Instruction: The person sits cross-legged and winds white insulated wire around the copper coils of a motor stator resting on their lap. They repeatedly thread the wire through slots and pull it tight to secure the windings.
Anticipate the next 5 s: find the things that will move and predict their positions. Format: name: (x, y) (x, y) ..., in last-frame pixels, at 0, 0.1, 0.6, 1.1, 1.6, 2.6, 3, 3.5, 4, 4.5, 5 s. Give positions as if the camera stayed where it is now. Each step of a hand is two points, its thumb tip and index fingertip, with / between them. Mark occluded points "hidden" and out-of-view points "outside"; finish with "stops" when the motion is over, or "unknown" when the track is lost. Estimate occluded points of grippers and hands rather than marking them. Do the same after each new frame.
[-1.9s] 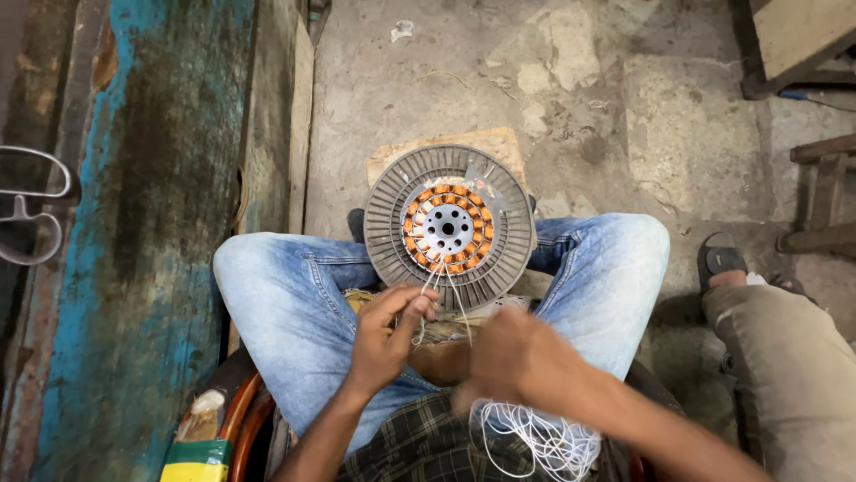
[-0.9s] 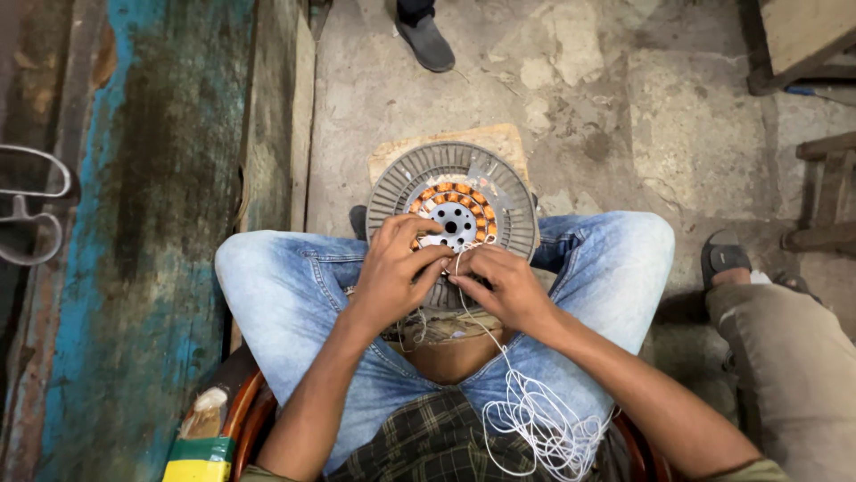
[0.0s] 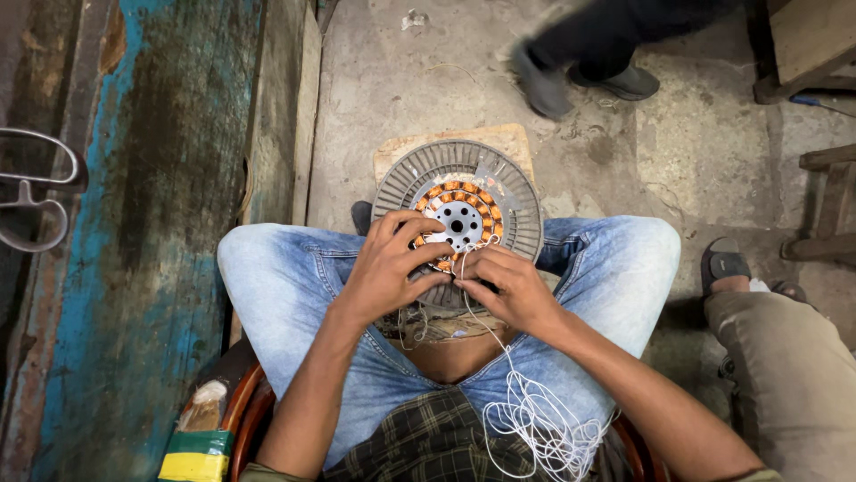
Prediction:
white insulated wire: (527, 408) (527, 409) (525, 408) (525, 407) (525, 408) (524, 411) (460, 363) (525, 409) (526, 412) (526, 418) (534, 424)
left hand: (445, 282)/(445, 253) (446, 280)/(445, 254) (448, 280)/(441, 242) (446, 278)/(449, 261) (446, 275)/(448, 257) (445, 282)/(446, 249) (444, 281)/(444, 249) (441, 280)/(444, 249) (444, 278)/(446, 249) (449, 334)/(450, 309) (456, 364)/(457, 320)
right hand: (461, 290)/(468, 278) (461, 290)/(468, 282) (455, 247)/(469, 243) (453, 244)/(468, 239) (452, 243)/(466, 240) (458, 291)/(483, 292) (472, 442)/(472, 432) (448, 304)/(453, 298) (443, 304)/(443, 314) (480, 296)/(477, 308) (467, 355)/(464, 349)

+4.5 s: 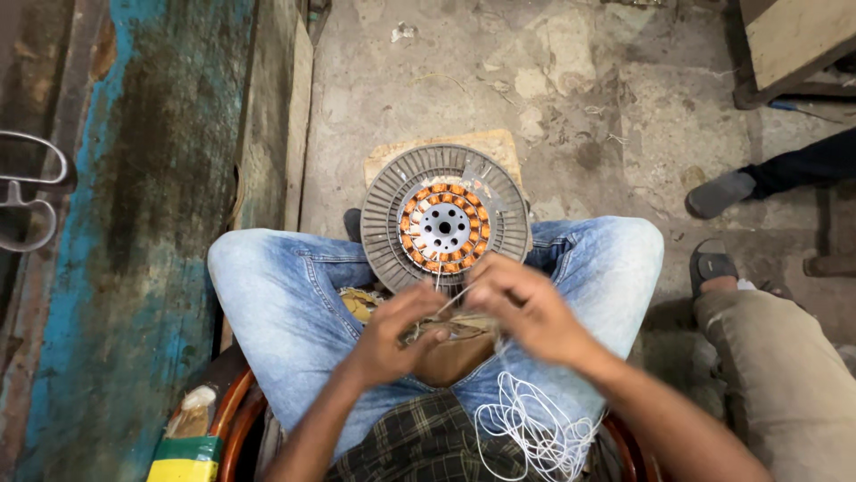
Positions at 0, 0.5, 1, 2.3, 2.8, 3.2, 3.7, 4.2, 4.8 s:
white insulated wire: (522, 415) (529, 421) (534, 411) (347, 268) (389, 272) (341, 292) (376, 258) (377, 254) (371, 251)
left hand: (444, 335)/(445, 310) (451, 364)/(452, 321) (329, 326)/(301, 293) (256, 259)/(238, 251) (292, 276)/(307, 281) (446, 331)/(438, 290) (281, 270)/(245, 254) (214, 274)/(239, 272) (241, 263)/(265, 260)
right hand: (474, 296)/(471, 307) (462, 354)/(459, 349) (545, 248)/(546, 240) (530, 253)/(528, 250) (505, 274)/(509, 264) (476, 333)/(468, 321) (521, 268)/(512, 264) (545, 241)/(537, 236) (559, 235)/(553, 228)

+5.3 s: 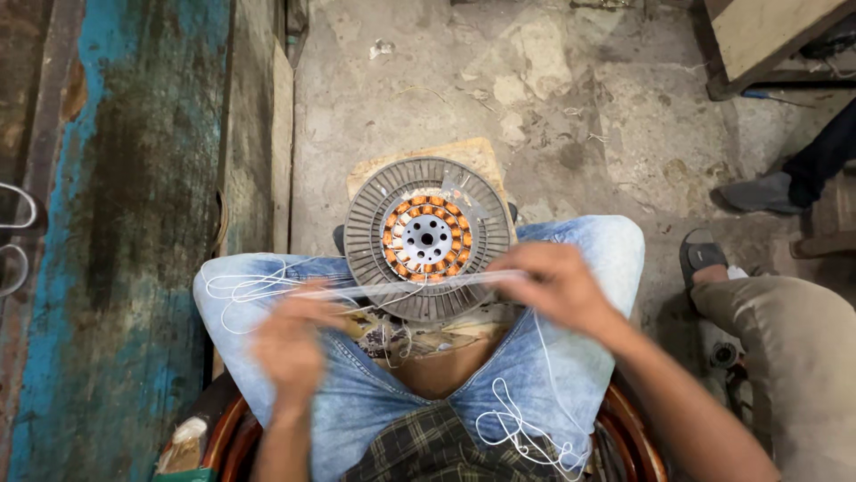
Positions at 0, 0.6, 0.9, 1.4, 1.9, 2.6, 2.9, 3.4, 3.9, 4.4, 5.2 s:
white insulated wire: (348, 291) (283, 283) (320, 283) (275, 285) (275, 283) (284, 288) (281, 288) (312, 304) (280, 293) (322, 296) (279, 294)
left hand: (279, 315)/(326, 309) (442, 368)/(441, 318) (194, 295)/(229, 304) (415, 349)/(426, 356) (408, 345)/(388, 298) (403, 335)/(402, 322) (381, 338)/(382, 323) (225, 293)/(234, 292) (442, 382)/(446, 329) (346, 316)/(329, 291) (422, 388)/(425, 378)
right hand: (500, 282)/(493, 273) (462, 335)/(455, 332) (540, 263)/(533, 263) (469, 336)/(454, 330) (455, 341)/(454, 334) (441, 360)/(423, 308) (409, 386)/(393, 351) (523, 312)/(510, 312) (452, 368)/(449, 361) (478, 318)/(472, 316) (479, 290)/(473, 277)

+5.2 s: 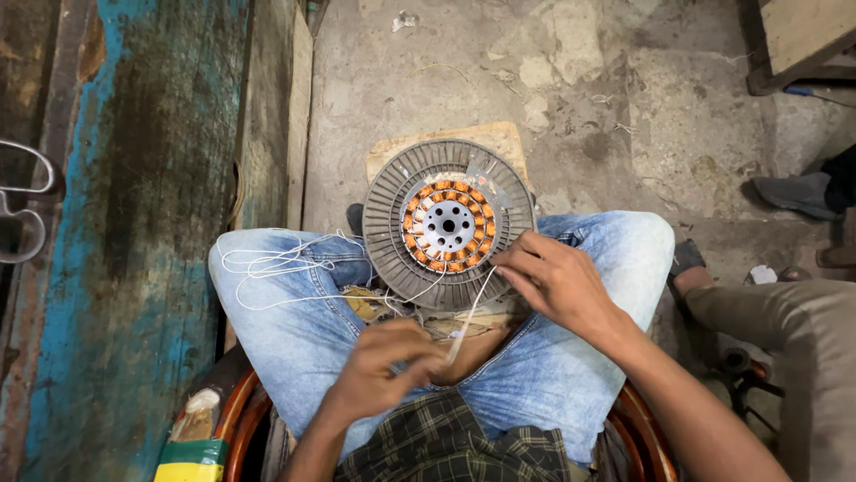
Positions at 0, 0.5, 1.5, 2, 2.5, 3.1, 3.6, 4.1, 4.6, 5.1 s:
white insulated wire: (305, 265) (320, 261) (319, 253) (293, 266) stops
left hand: (442, 369)/(445, 359) (452, 314)/(458, 310) (434, 299)/(429, 298) (445, 287)/(436, 281) (414, 263)/(409, 256) (440, 278)/(429, 274) (433, 273)/(423, 273) (442, 279)/(441, 263) (456, 327)/(454, 319) (425, 350)/(433, 356)
right hand: (504, 276)/(499, 263) (485, 339)/(464, 328) (527, 281)/(502, 263) (471, 295)/(467, 280) (477, 239)/(479, 234) (477, 227)/(480, 226) (476, 217)/(476, 219) (461, 230)/(463, 226) (446, 442)/(414, 428) (490, 327)/(467, 315)

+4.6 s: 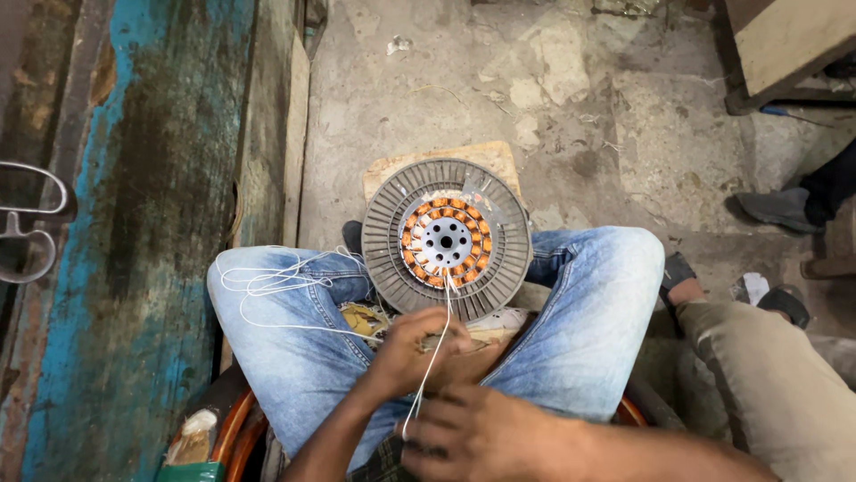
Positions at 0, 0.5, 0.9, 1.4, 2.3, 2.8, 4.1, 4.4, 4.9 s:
white insulated wire: (297, 281) (300, 280) (300, 283) (452, 321) (454, 305) (458, 319) (451, 306) (441, 316) (454, 377)
left hand: (461, 346)/(459, 338) (432, 370)/(439, 376) (423, 316)/(437, 323) (423, 316)/(434, 319) (431, 328)/(439, 327) (429, 323)/(437, 322) (430, 327)/(439, 328) (428, 330)/(437, 329) (433, 334)/(441, 333)
right hand: (455, 464)/(423, 450) (496, 346)/(473, 335) (508, 379)/(505, 350) (491, 429)/(484, 423) (468, 332)/(481, 318) (486, 411)/(478, 399) (467, 360)/(467, 345) (456, 353)/(450, 342) (452, 318)/(453, 306)

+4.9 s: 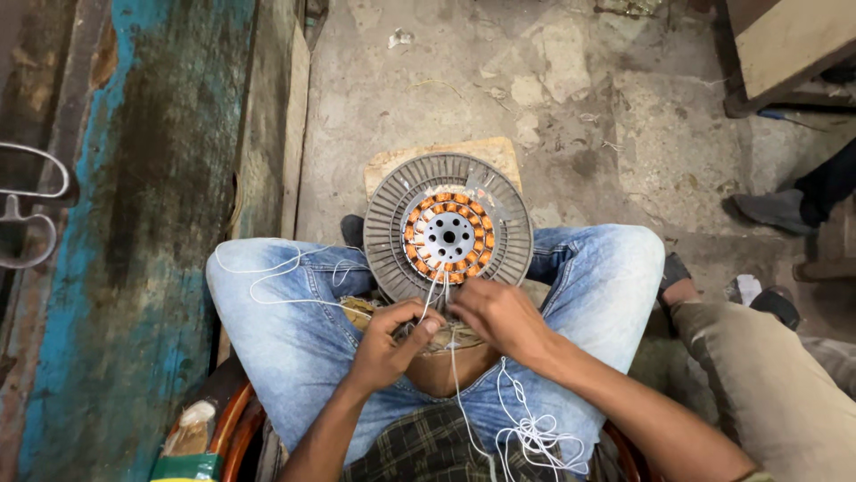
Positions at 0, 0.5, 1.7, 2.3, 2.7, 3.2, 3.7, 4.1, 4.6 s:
white insulated wire: (455, 368) (522, 423) (519, 417) (516, 415) (519, 417) (467, 375) (451, 350) (516, 415) (517, 418)
right hand: (453, 309)/(454, 297) (471, 319)/(478, 307) (453, 311)/(461, 306) (451, 309)/(459, 305) (449, 303)/(467, 304) (497, 449)/(506, 436) (465, 387)/(461, 380) (455, 298)/(462, 294) (458, 315)/(476, 302)

